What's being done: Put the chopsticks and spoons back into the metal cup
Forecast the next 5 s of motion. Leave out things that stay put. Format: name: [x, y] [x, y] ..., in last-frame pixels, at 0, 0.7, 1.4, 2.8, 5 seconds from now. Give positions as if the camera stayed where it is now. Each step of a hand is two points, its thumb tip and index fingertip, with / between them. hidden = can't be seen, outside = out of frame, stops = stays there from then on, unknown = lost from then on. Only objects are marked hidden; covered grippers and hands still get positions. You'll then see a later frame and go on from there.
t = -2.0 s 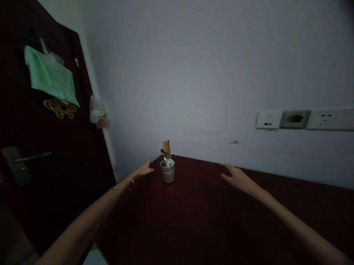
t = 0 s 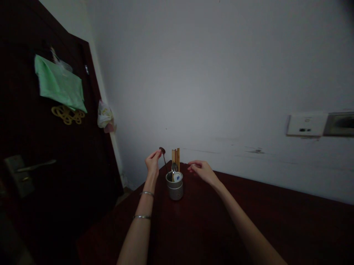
long thin round-bowled metal spoon: [164, 159] [171, 154] [198, 177] [198, 183] [196, 184]
oval metal spoon: [173, 170] [173, 170] [173, 170] [171, 160] [147, 198]
white ceramic soup spoon: [178, 177] [178, 177] [178, 177] [178, 177] [185, 165]
left hand: [161, 151]/[160, 150] [167, 142]/[165, 142] [171, 161]/[170, 161] [166, 152]/[167, 153] [154, 174]/[154, 174]
right hand: [192, 167]/[188, 165] [174, 171]/[175, 170] [200, 182]/[200, 183] [200, 188]/[201, 188] [195, 159]/[194, 159]

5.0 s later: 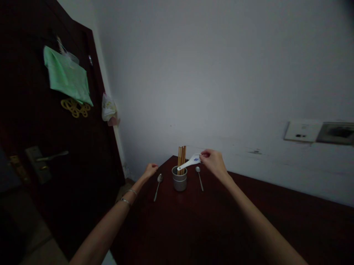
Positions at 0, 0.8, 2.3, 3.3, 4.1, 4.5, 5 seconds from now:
white ceramic soup spoon: [191, 161] [188, 206] stops
wooden chopstick: hidden hidden [167, 156] [140, 211] [134, 215] [137, 210] [137, 210]
wooden chopstick: hidden hidden [169, 156] [172, 245] [171, 233] stops
left hand: [160, 167]/[159, 167] [181, 163]/[180, 159] [170, 150]/[168, 151] [149, 195]/[145, 195] [150, 188]/[148, 186] [177, 162]/[175, 156] [184, 161]/[185, 160]
right hand: [201, 157]/[199, 157] [198, 199]/[197, 199] [181, 182]/[179, 178] [180, 249]/[175, 246] [190, 244]/[185, 245] [202, 223]/[197, 224] [213, 218]/[205, 218]

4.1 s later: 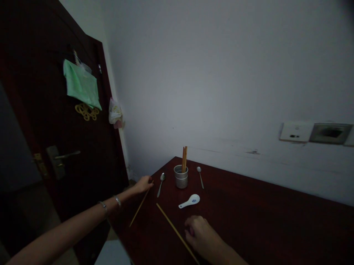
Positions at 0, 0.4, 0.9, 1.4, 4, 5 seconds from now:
wooden chopstick: hidden hidden [184, 159] [181, 157] [173, 172] [173, 172]
wooden chopstick: hidden hidden hidden [182, 160] [216, 183] [216, 183]
left hand: [154, 184]/[153, 183] [179, 161]/[177, 155] [186, 160]/[187, 159] [184, 156]/[184, 156] [183, 155]/[182, 157] [187, 153]/[187, 153]
right hand: [190, 232]/[186, 232] [202, 213]/[197, 215] [211, 209]/[204, 209] [211, 203]/[204, 203] [218, 177]/[216, 181] [219, 177]/[217, 179]

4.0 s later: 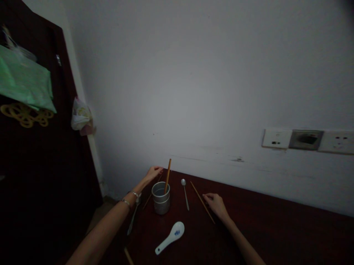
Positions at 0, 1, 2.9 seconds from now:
wooden chopstick: [168, 176] [164, 172] [180, 197]
wooden chopstick: [169, 177] [165, 171] [213, 196]
left hand: [164, 168]/[164, 171] [168, 168]/[168, 167] [185, 183]/[183, 180]
right hand: [204, 194]/[202, 198] [206, 194]/[204, 196] [216, 199]/[215, 201]

